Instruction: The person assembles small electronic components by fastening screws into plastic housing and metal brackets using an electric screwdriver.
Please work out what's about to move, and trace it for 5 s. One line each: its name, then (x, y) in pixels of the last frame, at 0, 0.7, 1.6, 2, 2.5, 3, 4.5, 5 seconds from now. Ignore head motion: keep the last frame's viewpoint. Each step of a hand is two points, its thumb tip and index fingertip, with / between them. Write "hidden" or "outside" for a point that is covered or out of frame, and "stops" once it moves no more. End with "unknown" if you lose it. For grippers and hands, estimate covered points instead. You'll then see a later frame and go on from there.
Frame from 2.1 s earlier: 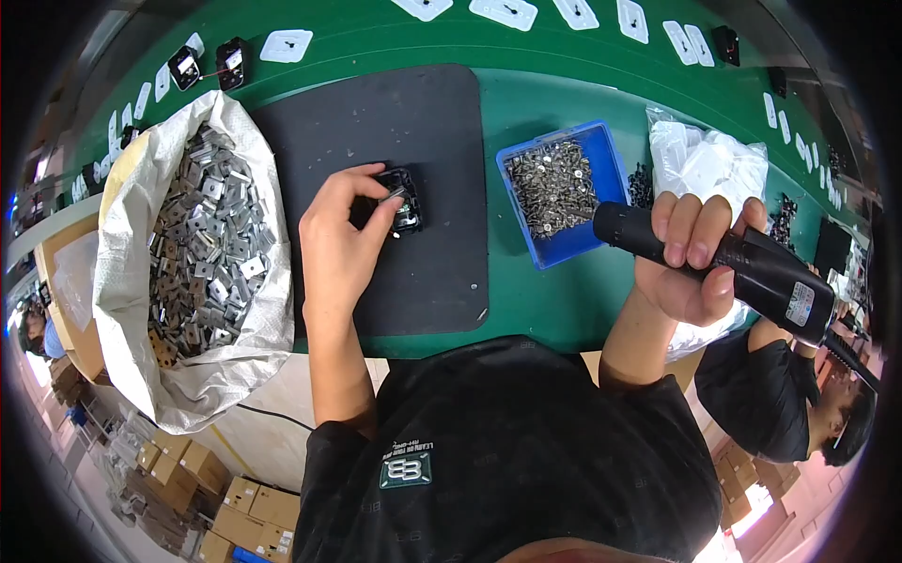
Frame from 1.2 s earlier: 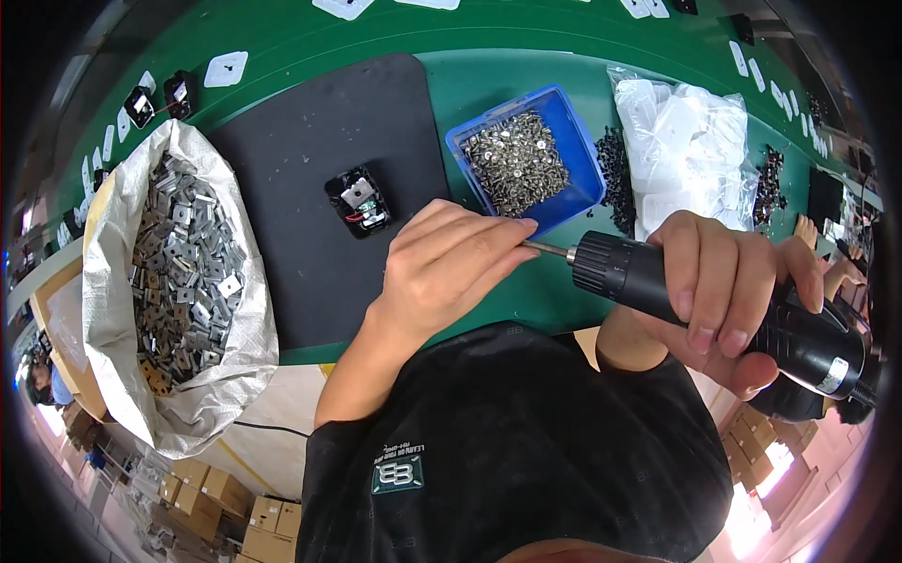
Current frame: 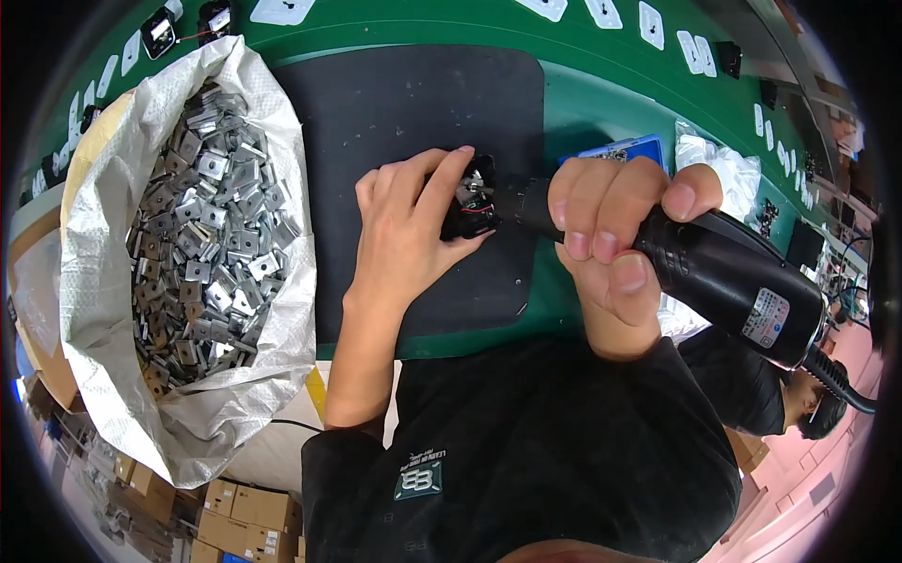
black electric screwdriver: (676, 256) (652, 253) (709, 191) (731, 210) (735, 231) (716, 200) (753, 243) (752, 245)
black plastic housing: (469, 198) (466, 198) (666, 9) outside outside outside hidden hidden
black plastic housing: (729, 58) (729, 58) (729, 58) (729, 58) (713, 51) (694, 49) (444, 211) (444, 211)
square metal bracket: (471, 184) (469, 184) (659, 4) hidden hidden hidden hidden hidden
left hand: (471, 229)/(468, 153) (474, 228)/(474, 155) (641, 32)/outside outside (704, 31)/(702, 22) (665, 5)/outside (284, 249)/(272, 245) (426, 223)/(424, 210)
right hand: (592, 267)/(675, 197) (589, 285)/(647, 235) (699, 225)/(702, 157) (738, 284)/(721, 204) (745, 303)/(728, 216) (718, 254)/(700, 193) (765, 257)/(784, 198) (762, 267)/(778, 197)

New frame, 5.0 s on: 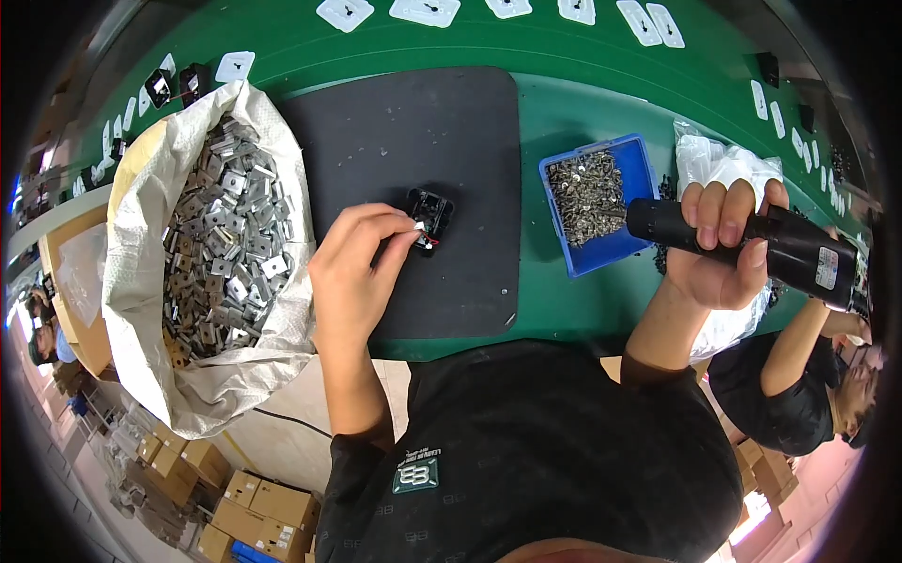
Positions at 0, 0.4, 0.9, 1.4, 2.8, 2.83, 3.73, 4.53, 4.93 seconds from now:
black electric screwdriver: (747, 242) (745, 244) (744, 280) (619, 279) (582, 289) (587, 290) (596, 323) (589, 322) (581, 289)
black plastic housing: (427, 221) (427, 224) (449, 218) (467, 233) (470, 231) (472, 231) (460, 234) stops
square metal bracket: (420, 227) (426, 213) (449, 213) (464, 224) (468, 223) (468, 222) (462, 242) (455, 224) (461, 225)
left hand: (407, 232)/(401, 220) (419, 223)/(419, 200) (453, 248)/(428, 175) (473, 262)/(463, 194) (476, 264)/(463, 190) (477, 264)/(462, 190) (488, 280)/(456, 212) (474, 274)/(459, 244) (484, 275)/(446, 189)
right hand: (761, 270)/(775, 180) (759, 265)/(773, 171) (771, 339)/(807, 248) (610, 329)/(663, 217) (593, 359)/(633, 273) (603, 358)/(641, 270) (626, 429)/(694, 337) (628, 424)/(688, 327) (574, 343)/(634, 238)

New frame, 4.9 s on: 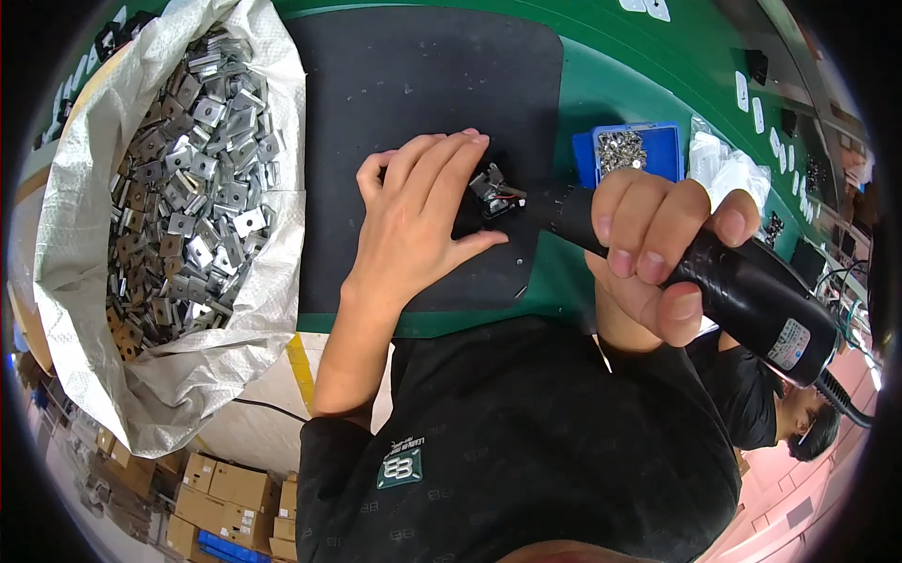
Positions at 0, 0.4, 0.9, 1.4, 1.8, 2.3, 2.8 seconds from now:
black electric screwdriver: (691, 263) (696, 281) (699, 290) (681, 267) (673, 259) (669, 277) (798, 272)
black plastic housing: (490, 194) (490, 188) (490, 188) (488, 192) (489, 193) (488, 190) (490, 155)
square metal bracket: (486, 184) (489, 175) (489, 175) (486, 181) (488, 182) (491, 177) (482, 139)
left hand: (500, 243)/(477, 142) (493, 222)/(492, 191) (510, 246)/(500, 211) (496, 241)/(481, 143) (502, 237)/(484, 146) (505, 230)/(490, 148) (492, 183)/(479, 105)
right hand: (670, 317)/(751, 224) (719, 373)/(781, 273) (729, 390)/(792, 307) (653, 316)/(724, 232) (640, 306)/(711, 223) (577, 271)/(651, 251) (783, 236)/(808, 182)

